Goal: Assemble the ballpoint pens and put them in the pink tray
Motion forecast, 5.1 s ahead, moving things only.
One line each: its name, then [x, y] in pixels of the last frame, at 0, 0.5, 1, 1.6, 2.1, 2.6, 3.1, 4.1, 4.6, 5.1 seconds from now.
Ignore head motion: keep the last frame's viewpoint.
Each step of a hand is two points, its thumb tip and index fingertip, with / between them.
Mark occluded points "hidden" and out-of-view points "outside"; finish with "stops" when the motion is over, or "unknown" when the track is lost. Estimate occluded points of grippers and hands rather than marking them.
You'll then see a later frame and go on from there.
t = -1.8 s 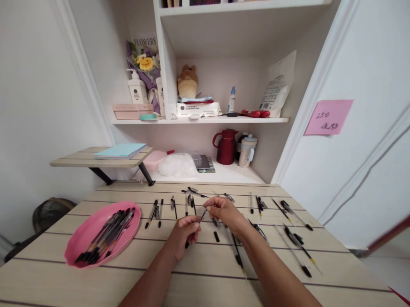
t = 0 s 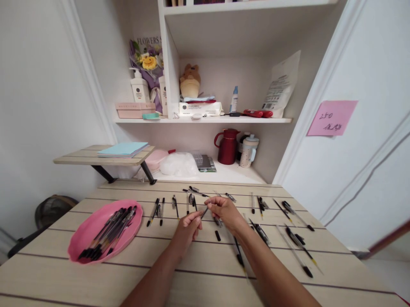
clear pen barrel with black end: [201, 217] [196, 216] [198, 215] [199, 216] [199, 217] [197, 216] [196, 215] [187, 215] [188, 215] [197, 216]
black rubber pen grip: [218, 235] hidden hidden [211, 200] [205, 210] [203, 209] [201, 209] [189, 203] [190, 204] [201, 211]
small silver pen tip: hidden hidden [211, 226] [211, 226] [211, 226] hidden hidden hidden hidden [213, 198]
left hand: [202, 219]/[204, 212] [198, 216]/[200, 209] [199, 217]/[201, 210] [201, 219]/[202, 211] [201, 219]/[203, 212] [200, 219]/[202, 211] [198, 217]/[200, 211] [190, 210]/[192, 206] [191, 210]/[194, 208] [200, 218]/[202, 213]
right hand: [208, 204]/[206, 203] [212, 228]/[209, 227] [217, 225]/[212, 222] [212, 198]/[215, 195] [206, 208]/[207, 204] [204, 212]/[209, 213] [215, 225]/[210, 224] [203, 196]/[202, 197] [204, 201]/[201, 202] [215, 200]/[213, 199]

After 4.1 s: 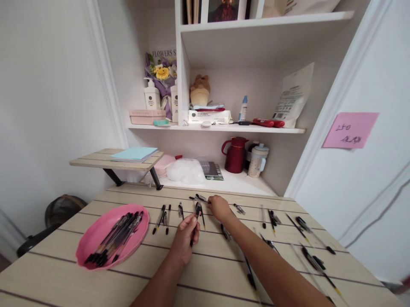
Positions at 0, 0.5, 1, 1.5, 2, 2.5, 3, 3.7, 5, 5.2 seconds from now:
clear pen barrel with black end: [195, 224] [196, 225] [205, 226] [208, 227] [210, 230] stops
black rubber pen grip: [198, 212] [199, 213] [210, 221] [213, 223] [215, 226] [216, 229] [216, 226] stops
small silver pen tip: hidden hidden [223, 208] [223, 214] [223, 220] [224, 224] [221, 222] hidden hidden hidden
left hand: [199, 220]/[200, 216] [200, 220]/[202, 217] [208, 229]/[211, 223] [211, 231]/[212, 223] [212, 233]/[214, 226] stops
right hand: [211, 206]/[209, 206] [212, 211]/[209, 211] [225, 211]/[222, 210] [226, 217]/[221, 211] [228, 222]/[221, 214] [228, 227]/[219, 217] [222, 225]/[220, 222] [220, 223]/[218, 220] stops

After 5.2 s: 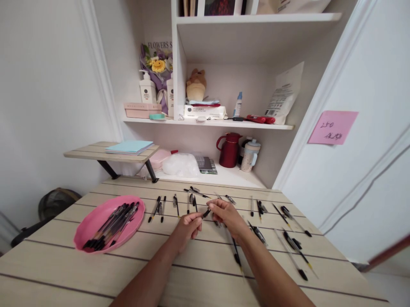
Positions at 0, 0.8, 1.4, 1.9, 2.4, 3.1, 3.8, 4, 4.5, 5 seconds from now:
clear pen barrel with black end: [201, 217] [198, 215] [200, 217] [200, 217] [199, 219] [154, 194] [119, 214] hidden hidden hidden
clear pen cap with black clip: [216, 220] [216, 220] [222, 196] [213, 202] [208, 209] [163, 184] hidden hidden hidden hidden
left hand: [203, 219]/[206, 214] [200, 216]/[203, 211] [202, 218]/[204, 214] [202, 219]/[204, 215] [202, 221]/[204, 224] [157, 199]/[159, 193] [128, 210]/[129, 204] [171, 224]/[174, 217] [219, 241]/[220, 236] [220, 239]/[216, 232]
right hand: [209, 208]/[210, 210] [214, 206]/[214, 206] [219, 200]/[220, 198] [210, 205]/[211, 201] [204, 211]/[206, 209] [238, 222]/[238, 225] [245, 235]/[246, 243] [240, 249]/[247, 259] [236, 258]/[242, 257] [234, 249]/[236, 254]

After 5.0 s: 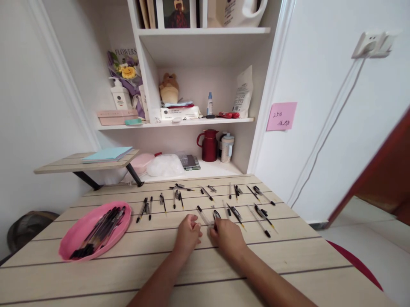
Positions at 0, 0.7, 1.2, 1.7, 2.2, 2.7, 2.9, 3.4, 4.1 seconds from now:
clear pen barrel with black grip: [204, 217] [194, 217] [196, 218] [196, 218] [208, 225] [212, 226] [213, 225] [207, 221] [193, 213]
thin ink refill: hidden hidden [212, 217] [216, 212] [231, 203] [241, 199] [238, 200] [215, 201] hidden
left hand: [202, 223]/[199, 218] [196, 216]/[196, 215] [200, 224]/[203, 220] [200, 223]/[203, 222] [209, 233]/[215, 232] [210, 233]/[217, 234] [211, 233]/[217, 237] [208, 229]/[213, 228] [198, 217]/[200, 213]
right hand: [214, 229]/[216, 232] [220, 229]/[223, 232] [222, 227]/[221, 230] [219, 217]/[215, 217] [228, 210]/[233, 208] [233, 208]/[242, 206] [231, 210]/[239, 209] [227, 208]/[233, 210] [214, 205]/[213, 206]

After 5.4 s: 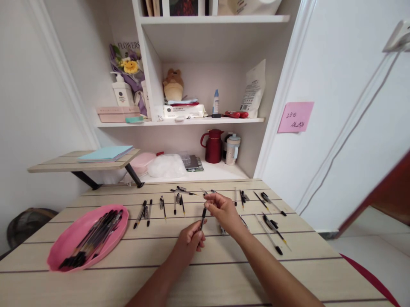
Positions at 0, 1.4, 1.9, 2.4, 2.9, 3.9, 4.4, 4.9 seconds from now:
clear pen barrel with black grip: [201, 224] [200, 227] [201, 225] [200, 225] [200, 225] [148, 230] [187, 231] [193, 233]
clear pen cap with black clip: [222, 229] [222, 229] [222, 229] [222, 229] [222, 229] [222, 229] [218, 217] [212, 202]
small silver pen tip: [206, 203] [204, 211] [205, 207] [203, 211] [203, 211] [155, 201] [188, 208] [201, 215]
left hand: [203, 232]/[205, 220] [203, 233]/[206, 221] [202, 232]/[206, 220] [202, 232]/[206, 221] [203, 232]/[206, 224] [154, 235]/[152, 232] [191, 237]/[193, 232] [193, 243]/[197, 237]
right hand: [206, 204]/[204, 199] [203, 208]/[207, 208] [203, 207]/[206, 207] [202, 208]/[204, 207] [202, 207]/[205, 208] [218, 204]/[218, 208] [220, 226]/[219, 223] [213, 199]/[212, 198]

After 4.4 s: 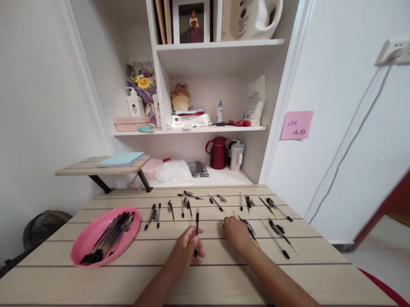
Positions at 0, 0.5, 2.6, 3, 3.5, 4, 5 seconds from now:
clear pen cap with black clip: [224, 218] [220, 203] hidden hidden hidden hidden hidden
small silver pen tip: [197, 210] [210, 217] hidden hidden hidden hidden hidden
clear pen barrel with black grip: [150, 217] [150, 217] [150, 217] hidden hidden hidden [163, 204]
clear pen barrel with black grip: [159, 216] [159, 216] [159, 216] [159, 216] [162, 208] [176, 207] hidden
clear pen cap with black clip: [156, 215] [156, 215] [156, 215] [161, 212] [167, 209] [173, 207] hidden
right hand: [228, 229]/[226, 227] [221, 201]/[220, 201] [202, 245]/[202, 248] [202, 246]/[200, 249] [201, 247]/[200, 249] [202, 247]/[200, 249] [177, 222]/[174, 220]

